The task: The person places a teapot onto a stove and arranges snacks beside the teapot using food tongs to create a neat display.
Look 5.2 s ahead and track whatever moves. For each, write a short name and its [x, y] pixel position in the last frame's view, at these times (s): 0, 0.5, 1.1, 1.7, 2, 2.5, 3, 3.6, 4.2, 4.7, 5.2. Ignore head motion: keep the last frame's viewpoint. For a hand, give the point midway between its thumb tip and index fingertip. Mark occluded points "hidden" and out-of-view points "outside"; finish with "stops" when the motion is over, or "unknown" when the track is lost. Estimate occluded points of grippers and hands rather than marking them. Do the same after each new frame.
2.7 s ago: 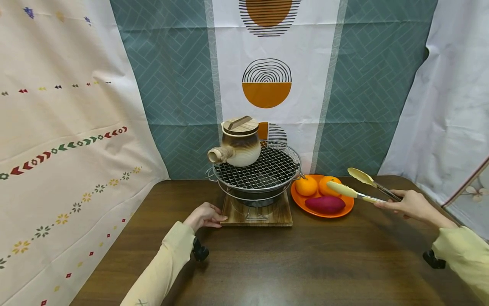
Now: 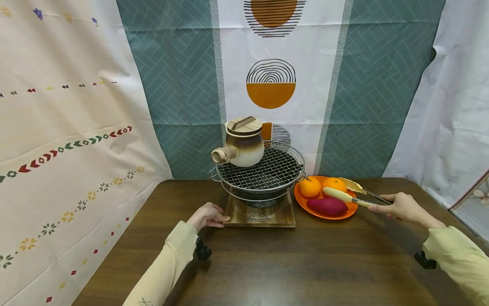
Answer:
metal tongs with pale yellow tips: [358, 201] [361, 198] [364, 192] [362, 184] [361, 180] [355, 172] [351, 164] [345, 159] [333, 154] [322, 153] [312, 151]
orange: [334, 187] [338, 184] [338, 178] [336, 169] [334, 164] [328, 157] [323, 150] [317, 145] [305, 141] [295, 140] [286, 139]
right hand: [374, 202] [377, 200] [378, 195] [377, 187] [376, 184] [372, 174] [368, 166] [361, 160] [349, 154] [337, 152] [326, 150]

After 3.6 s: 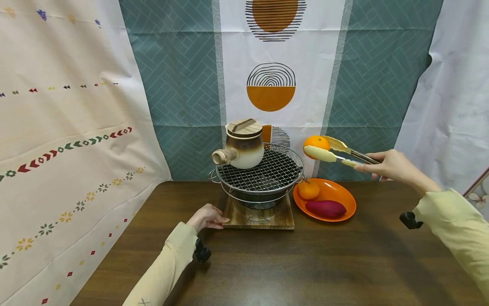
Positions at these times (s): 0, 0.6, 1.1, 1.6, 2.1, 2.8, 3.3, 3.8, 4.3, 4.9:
metal tongs with pale yellow tips: [344, 162] [332, 156] [321, 155] [311, 153] [305, 154] [301, 154] [299, 154] [299, 155] [300, 155] [304, 157]
orange: [316, 147] [305, 143] [294, 142] [286, 141] [281, 142] [278, 144] stops
right hand: [360, 163] [347, 157] [335, 154] [325, 152] [318, 152] [314, 150] [312, 151] [311, 151] [313, 151] [317, 153]

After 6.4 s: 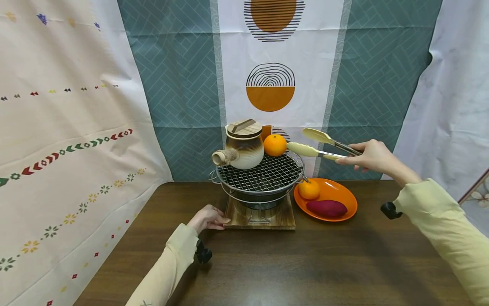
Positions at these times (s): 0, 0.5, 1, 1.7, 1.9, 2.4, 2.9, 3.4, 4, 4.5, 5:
metal tongs with pale yellow tips: [326, 156] [335, 158] [341, 162] [346, 169] [347, 172] [351, 177] [351, 186] [347, 192] [342, 197] [337, 198] [334, 199]
right hand: [343, 154] [352, 157] [358, 161] [363, 169] [363, 172] [366, 180] [365, 189] [362, 194] [357, 197] [350, 202] [347, 201]

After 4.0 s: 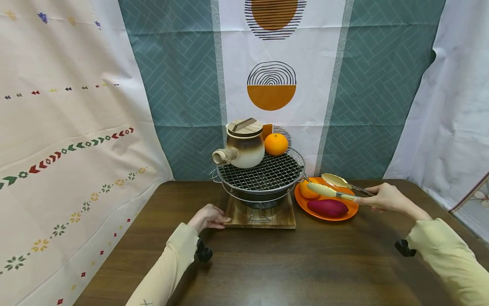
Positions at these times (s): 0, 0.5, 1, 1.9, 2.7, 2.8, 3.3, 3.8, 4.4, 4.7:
metal tongs with pale yellow tips: [343, 196] [338, 198] [335, 198] [331, 199] [332, 196] [333, 196] [340, 191] [345, 188] [349, 181] [351, 178]
orange: [309, 189] [309, 189] [309, 189] [310, 187] [311, 185] [312, 185] [318, 179] [323, 176] [325, 169] [326, 165]
right hand: [359, 197] [352, 202] [348, 200] [344, 200] [344, 199] [345, 199] [353, 193] [359, 190] [363, 185] [366, 183]

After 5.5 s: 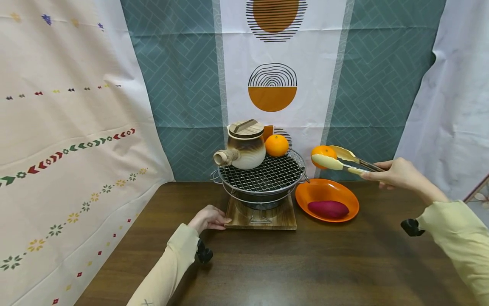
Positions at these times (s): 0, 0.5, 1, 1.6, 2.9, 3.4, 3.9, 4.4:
metal tongs with pale yellow tips: [351, 170] [350, 165] [349, 162] [344, 161] [329, 163] stops
orange: [324, 156] [323, 152] [319, 149] [312, 148] [297, 153] [295, 155] stops
right hand: [366, 173] [367, 168] [366, 164] [361, 162] [347, 161] stops

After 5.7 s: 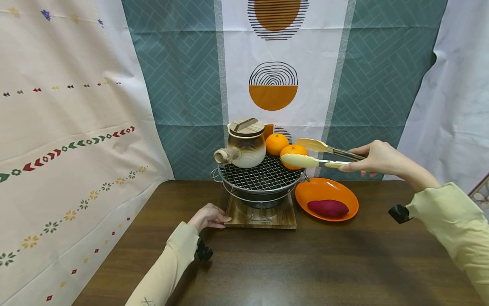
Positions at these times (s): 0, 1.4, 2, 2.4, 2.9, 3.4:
metal tongs with pale yellow tips: [327, 164] [345, 155] [357, 160] [364, 167] [366, 177] [365, 184]
right hand: [345, 161] [364, 154] [378, 161] [384, 168] [386, 179] [383, 185]

